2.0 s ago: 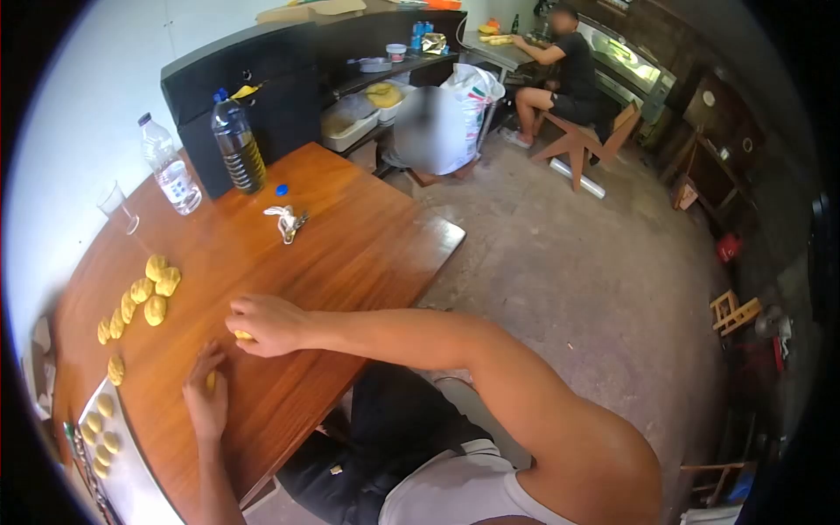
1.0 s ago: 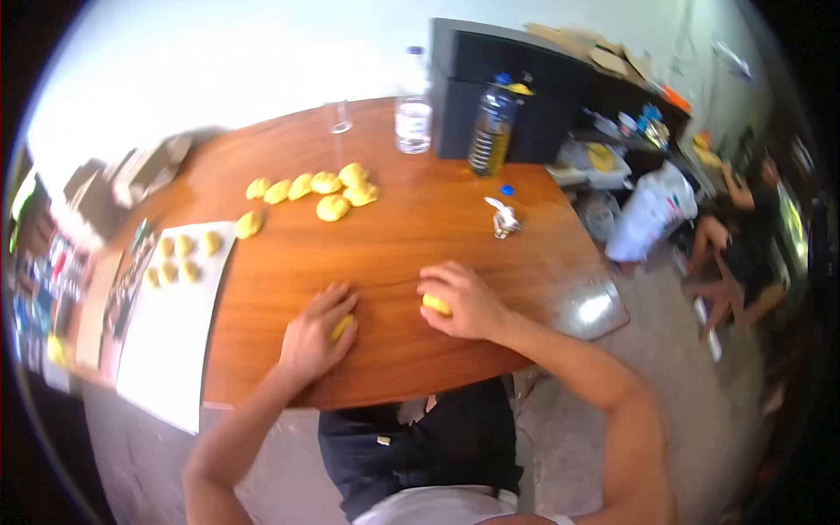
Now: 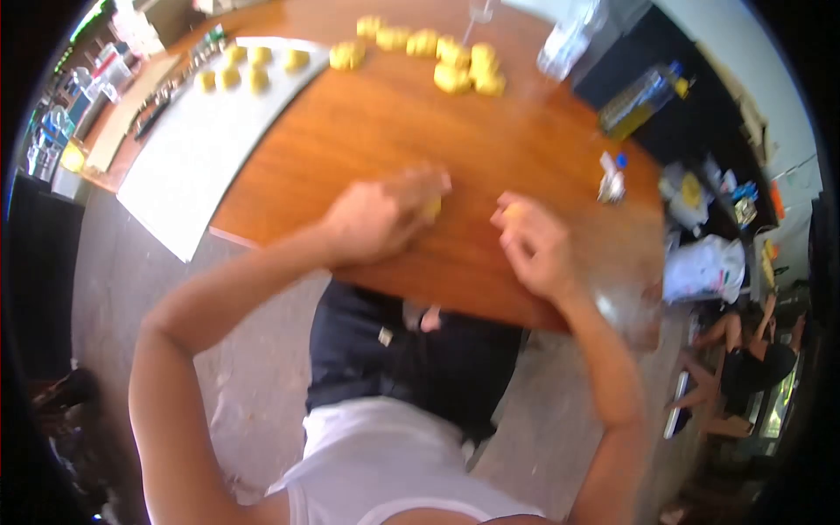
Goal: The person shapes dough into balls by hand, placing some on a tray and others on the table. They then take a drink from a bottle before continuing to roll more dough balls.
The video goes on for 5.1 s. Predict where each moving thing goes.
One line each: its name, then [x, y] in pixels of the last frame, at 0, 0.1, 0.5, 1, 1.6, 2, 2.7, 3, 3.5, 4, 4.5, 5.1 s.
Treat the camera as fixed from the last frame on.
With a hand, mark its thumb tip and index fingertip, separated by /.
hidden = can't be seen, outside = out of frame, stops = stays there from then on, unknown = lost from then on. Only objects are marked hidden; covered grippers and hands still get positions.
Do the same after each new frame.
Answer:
yellow dough ball: [432, 207] [424, 185] hidden hidden hidden hidden hidden hidden hidden hidden hidden hidden
yellow dough ball: [513, 214] [524, 216] [502, 213] [500, 206] [497, 196] [496, 199] [496, 199] [496, 199] [490, 163] [502, 160] [513, 164] [511, 172]
left hand: [433, 208]/[443, 177] [421, 197]/[428, 167] [456, 205]/[469, 178] unknown
right hand: [505, 228]/[500, 209] [516, 220]/[514, 200] [493, 215]/[490, 194] unknown

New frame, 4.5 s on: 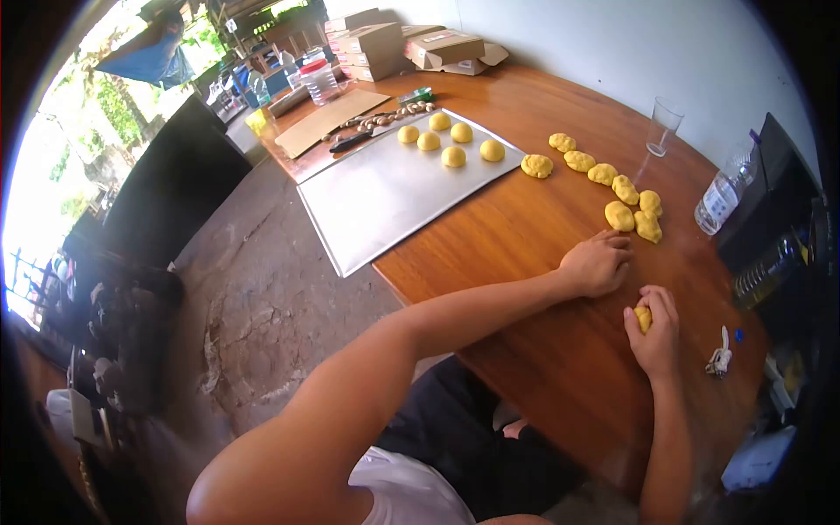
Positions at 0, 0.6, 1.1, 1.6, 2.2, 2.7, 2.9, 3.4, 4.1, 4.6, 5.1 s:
yellow dough ball: hidden hidden [592, 312] hidden hidden [543, 347] [537, 316] [548, 290] hidden hidden hidden
left hand: [621, 270]/[628, 257] [605, 312]/[617, 294] [607, 316]/[624, 297] [598, 340]/[614, 322] [553, 366]/[576, 351] [545, 366]/[551, 356] [552, 323]/[553, 312] [562, 305]/[568, 294] [582, 341]/[606, 317] [602, 340]/[619, 318] [599, 316]/[616, 297]

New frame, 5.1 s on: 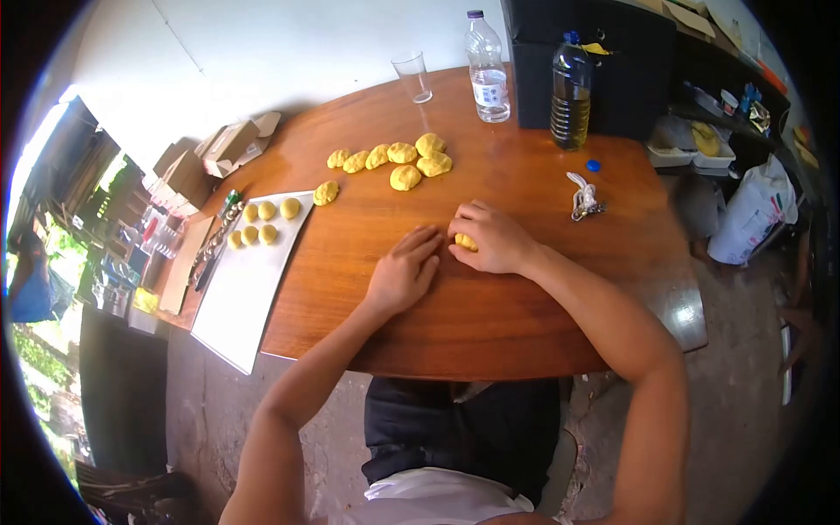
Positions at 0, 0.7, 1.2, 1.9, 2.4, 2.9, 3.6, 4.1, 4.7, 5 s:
yellow dough ball: hidden hidden [399, 335] hidden hidden hidden hidden [385, 306] [380, 314] [390, 304]
left hand: [426, 264]/[431, 239] [417, 319]/[422, 291] [409, 336]/[416, 299] [393, 294]/[393, 268] [401, 302]/[403, 274] [412, 313]/[422, 281] [402, 272]/[403, 246] [397, 307]/[399, 283] [395, 314]/[399, 288] [424, 290]/[429, 260]

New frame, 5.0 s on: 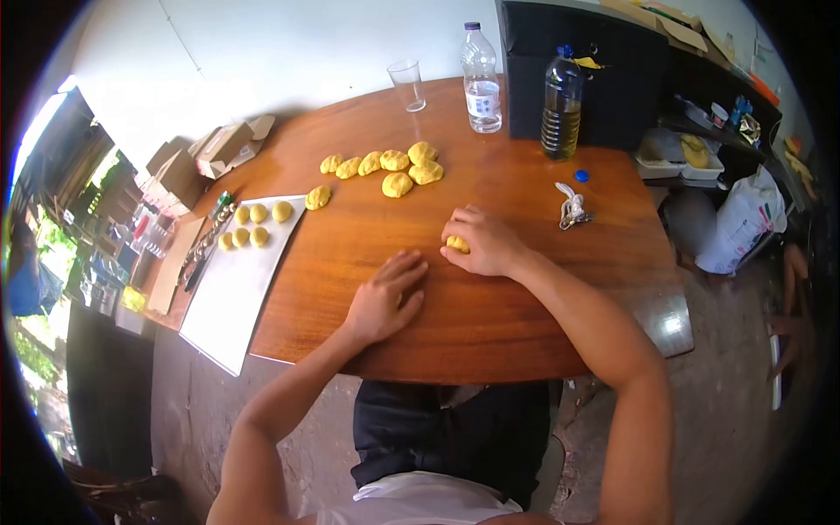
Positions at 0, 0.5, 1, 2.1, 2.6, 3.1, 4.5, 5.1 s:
yellow dough ball: [380, 308] [395, 292] [371, 312] [373, 315] [400, 268] stops
left hand: [413, 295]/[419, 265] [409, 288]/[412, 261] [382, 313]/[376, 294] [385, 316]/[379, 305] [415, 264]/[403, 263] stops

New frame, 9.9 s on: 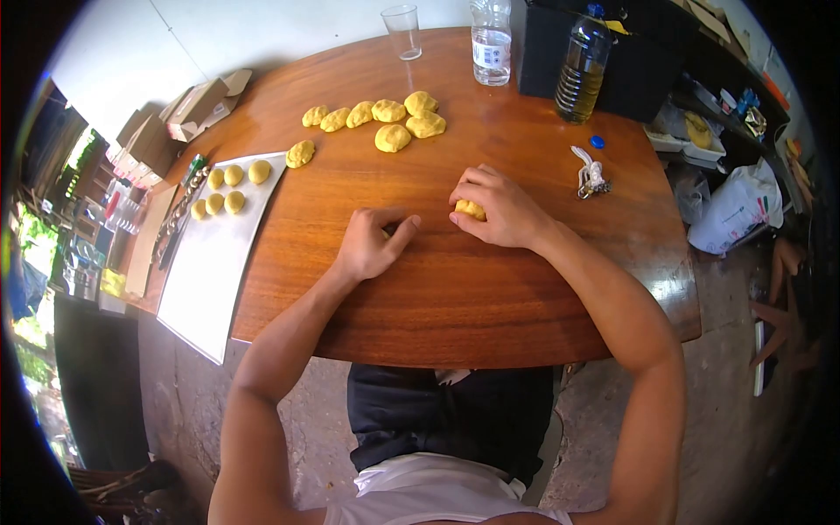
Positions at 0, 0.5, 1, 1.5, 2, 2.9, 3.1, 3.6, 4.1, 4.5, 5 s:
yellow dough ball: [389, 234] [384, 235] [381, 243] [379, 252] [376, 260] [368, 316] [364, 306] [356, 282] [352, 293] hidden hidden
yellow dough ball: [470, 209] [470, 208] [465, 208] [492, 213] [509, 244] [493, 304] [505, 229] [514, 251] [514, 286] [471, 292] hidden
left hand: [416, 222]/[402, 229] [405, 246]/[410, 230] [437, 229]/[436, 213] [402, 245]/[403, 219] [384, 261]/[385, 232] [376, 320]/[379, 298] [388, 256]/[386, 235] [371, 276]/[371, 253] [357, 299]/[360, 271] [389, 309]/[397, 276] [416, 291]/[427, 272]
right hand: [454, 216]/[458, 207] [454, 216]/[459, 206] [448, 211]/[445, 197] [472, 215]/[480, 200] [494, 240]/[492, 223] [489, 311]/[480, 291] [480, 227]/[486, 215] [497, 244]/[507, 234] [502, 285]/[503, 269] [466, 296]/[461, 282] [441, 286]/[436, 270]

